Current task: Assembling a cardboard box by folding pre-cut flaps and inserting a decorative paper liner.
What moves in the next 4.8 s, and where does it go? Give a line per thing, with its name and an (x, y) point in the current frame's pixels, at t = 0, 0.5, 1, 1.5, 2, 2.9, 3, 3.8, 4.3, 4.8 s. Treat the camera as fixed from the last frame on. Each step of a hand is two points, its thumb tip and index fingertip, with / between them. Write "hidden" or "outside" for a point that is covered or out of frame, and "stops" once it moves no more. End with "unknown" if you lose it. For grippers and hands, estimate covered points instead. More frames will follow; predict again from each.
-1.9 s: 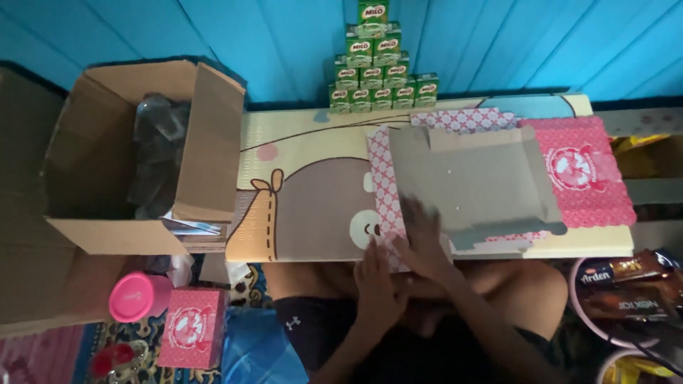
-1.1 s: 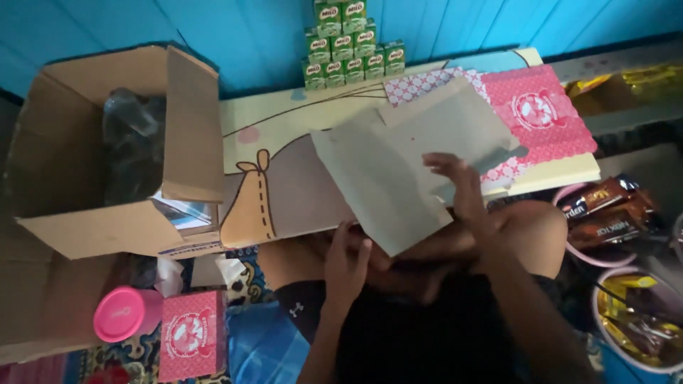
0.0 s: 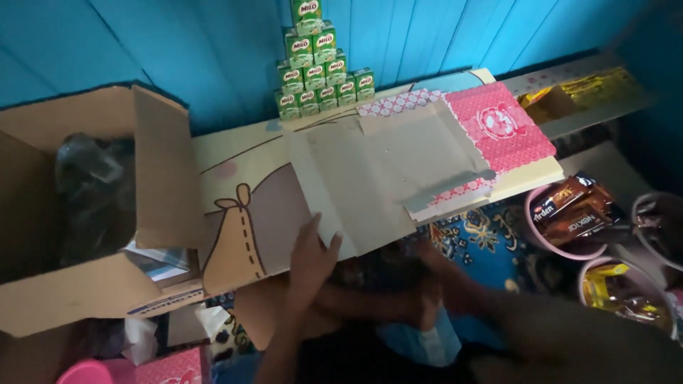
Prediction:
pink printed cardboard box blank with grey inside: (376, 176) (373, 177) (379, 179) (386, 173) (389, 172) (386, 167) (387, 166) (387, 167) (390, 160) (389, 157)
left hand: (339, 231)/(318, 214) (339, 244)/(316, 215) (344, 251)/(326, 211) (419, 181)/(407, 148) (417, 161)/(401, 136) (414, 159)/(407, 135) (414, 160)/(407, 135) (415, 155)/(401, 130) (413, 148)/(404, 124) (415, 155)/(407, 127)

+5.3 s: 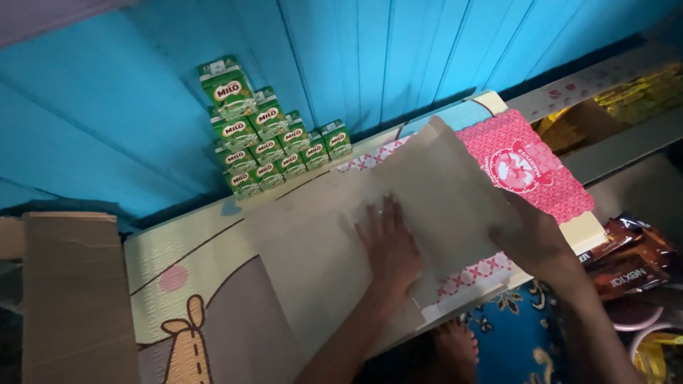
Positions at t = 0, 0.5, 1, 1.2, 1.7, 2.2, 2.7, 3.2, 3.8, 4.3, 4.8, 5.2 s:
pink printed cardboard box blank with grey inside: (374, 240) (371, 239) (372, 238) (371, 237) (367, 235) (368, 236) (361, 239) (364, 238) (430, 221) (433, 211) stops
left hand: (411, 238)/(395, 205) (409, 235)/(392, 203) (414, 244)/(394, 208) (413, 239)/(399, 209) (416, 243)/(399, 213) (434, 259)/(412, 223) (436, 255)/(411, 223) (426, 258)/(405, 223) (380, 192)/(354, 155) (384, 177)/(366, 183) (378, 187)/(370, 178) (378, 186)/(373, 178)
right hand: (498, 236)/(497, 196) (492, 238)/(494, 185) (491, 224)/(527, 177) (459, 245)/(477, 218) (442, 244)/(451, 273) (435, 239)/(449, 259) (434, 253)/(438, 268) (441, 228)/(448, 249) (479, 185)/(492, 150) (462, 172)/(486, 166) (468, 162)/(464, 153) (465, 167)/(464, 150)

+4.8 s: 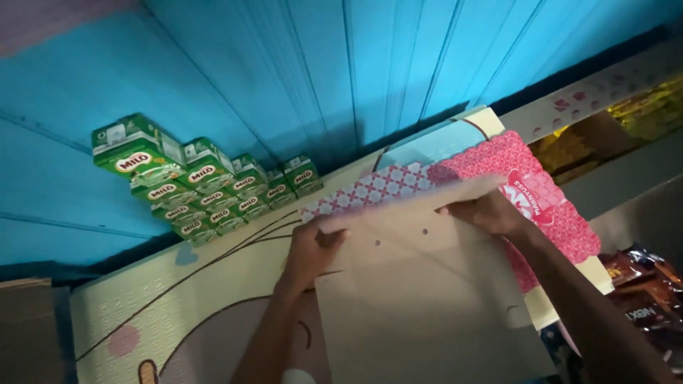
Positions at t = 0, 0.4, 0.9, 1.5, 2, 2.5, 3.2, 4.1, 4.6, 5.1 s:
pink printed cardboard box blank with grey inside: (411, 261) (411, 262) (408, 280) (407, 283) (413, 285) (408, 291) (417, 278) (414, 285) stops
left hand: (344, 237)/(336, 226) (344, 236)/(340, 225) (343, 242)/(341, 233) (345, 249)/(334, 258) (352, 263)/(350, 250) (367, 307)/(374, 267) (368, 252)/(382, 215) (375, 279)/(398, 247) (365, 270)/(390, 242) (364, 281)/(391, 253)
right hand: (447, 210)/(444, 196) (445, 212)/(445, 189) (465, 249)/(490, 222) (352, 290)/(342, 257) (354, 291)/(347, 265) (357, 297)/(353, 271) (367, 287)/(377, 241) (378, 269)/(414, 255) (405, 260)/(419, 229) (402, 263)/(428, 241)

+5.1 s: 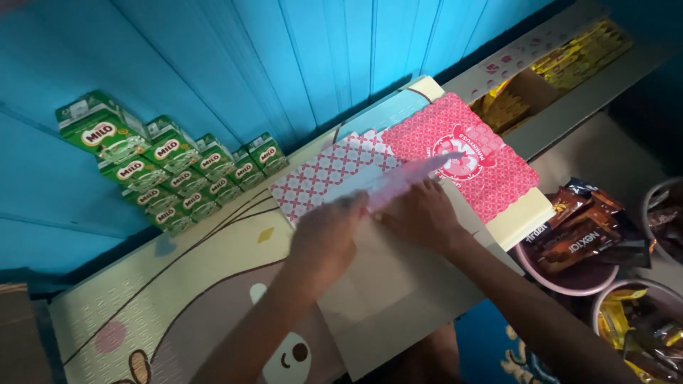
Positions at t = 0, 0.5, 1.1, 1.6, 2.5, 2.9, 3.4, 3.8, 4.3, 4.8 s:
pink printed cardboard box blank with grey inside: (393, 235) (385, 233) (385, 230) (383, 228) (379, 231) (381, 231) (381, 230) (381, 229) (382, 229) (380, 236)
left hand: (340, 232)/(361, 203) (336, 243)/(334, 193) (324, 220)/(317, 201) (318, 211)/(306, 227) (317, 215)/(318, 209) (319, 212)/(310, 204) (319, 217)/(324, 211) (320, 214)/(306, 210) (315, 214)/(302, 211) (318, 215)/(311, 215)
right hand: (376, 220)/(398, 197) (385, 218)/(388, 182) (383, 217)/(390, 174) (397, 210)/(398, 178) (397, 175)/(394, 170) (396, 171)/(405, 156) (401, 173)/(396, 166) (399, 175)/(407, 164) (387, 217)/(393, 182) (379, 224)/(379, 191)

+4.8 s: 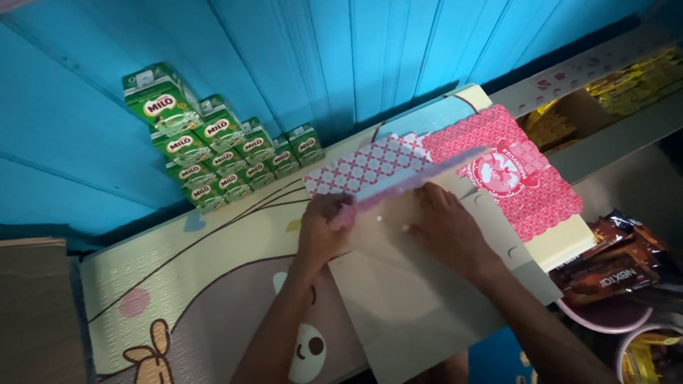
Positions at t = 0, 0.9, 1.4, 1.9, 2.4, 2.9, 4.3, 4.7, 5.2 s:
left hand: (357, 210)/(349, 209) (353, 209)/(338, 216) (353, 216)/(344, 209) (349, 204)/(333, 215) (355, 213)/(351, 210) (357, 216)/(352, 208) (358, 223)/(359, 211) (366, 228)/(366, 212) (361, 219)/(354, 206)
right hand: (413, 227)/(417, 195) (395, 239)/(397, 199) (365, 251)/(369, 210) (355, 257)/(356, 217) (351, 256)/(354, 229) (373, 245)/(371, 219) (428, 210)/(428, 177) (425, 202)/(431, 182) (424, 211)/(429, 177)

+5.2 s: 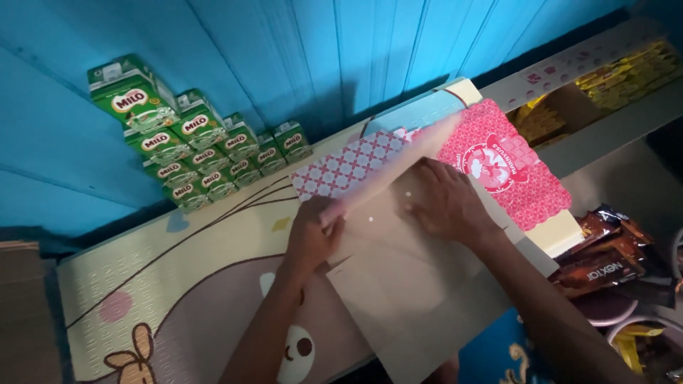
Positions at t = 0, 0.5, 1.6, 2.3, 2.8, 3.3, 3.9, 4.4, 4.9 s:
pink printed cardboard box blank with grey inside: (406, 233) (403, 233) (297, 324) (267, 347) (272, 340) (286, 339) (265, 351) (270, 343) (274, 323)
left hand: (346, 219)/(339, 205) (344, 218)/(343, 208) (208, 310)/(210, 294) (194, 314)/(190, 286) (277, 369)/(253, 334) (302, 309)/(276, 288) (322, 314)/(302, 279) (329, 313)/(304, 275) (327, 314)/(324, 278)
right hand: (410, 209)/(415, 174) (410, 208)/(410, 175) (461, 40)/(435, 0) (273, 304)/(232, 288) (281, 270)/(261, 255) (296, 323)/(254, 320) (298, 296)/(270, 279) (324, 287)/(292, 276) (337, 260)/(315, 228)

